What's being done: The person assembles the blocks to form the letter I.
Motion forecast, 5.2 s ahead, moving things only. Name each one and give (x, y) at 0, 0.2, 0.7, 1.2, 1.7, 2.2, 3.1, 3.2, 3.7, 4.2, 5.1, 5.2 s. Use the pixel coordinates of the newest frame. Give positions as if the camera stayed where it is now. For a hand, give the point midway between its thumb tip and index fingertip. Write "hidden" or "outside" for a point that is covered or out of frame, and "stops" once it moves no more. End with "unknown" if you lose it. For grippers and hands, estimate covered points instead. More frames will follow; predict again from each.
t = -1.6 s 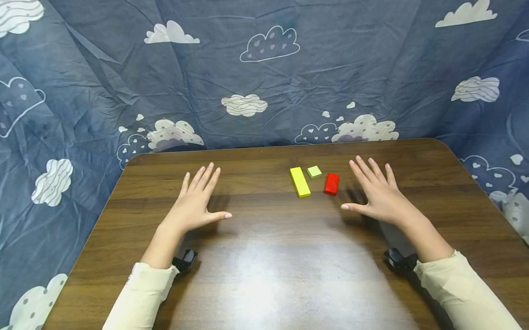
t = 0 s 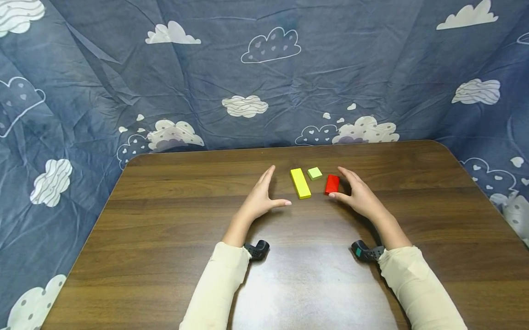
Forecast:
long yellow block: (301, 182) (301, 182) (301, 182) (301, 182) (301, 182) (299, 180) (291, 180) (289, 182) (287, 198) (287, 210) stops
left hand: (290, 183) (293, 184) (299, 183) (304, 181) (305, 181) (303, 180) (295, 180) (294, 182) (291, 197) (292, 208) (293, 212) (293, 213)

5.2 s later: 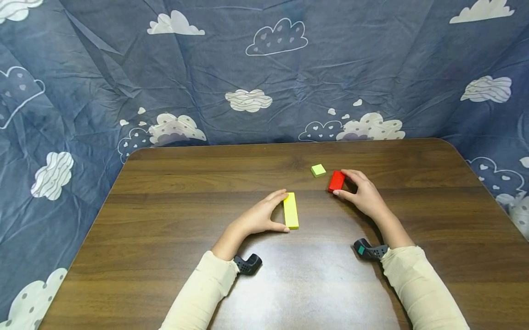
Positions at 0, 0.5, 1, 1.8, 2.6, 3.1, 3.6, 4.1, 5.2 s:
red rectangular block: (336, 182) (333, 181) (327, 190) (309, 218) (299, 240) (296, 244) (295, 243) stops
right hand: (345, 181) (341, 182) (334, 192) (317, 219) (306, 238) (303, 244) (302, 245) (302, 242) (301, 240)

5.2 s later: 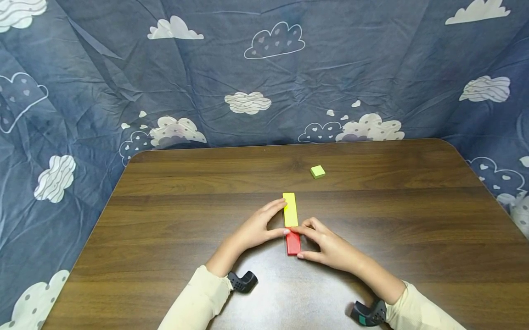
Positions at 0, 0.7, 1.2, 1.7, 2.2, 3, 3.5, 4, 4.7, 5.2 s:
small green square block: (317, 171) (317, 171) (317, 171) (317, 171) (317, 171) (319, 175) (316, 169) (304, 169) (291, 177) (287, 181)
right hand: (300, 241) (302, 236) (310, 202) (323, 172) (325, 168) (326, 172) (323, 169) (311, 169) (296, 176) (293, 180)

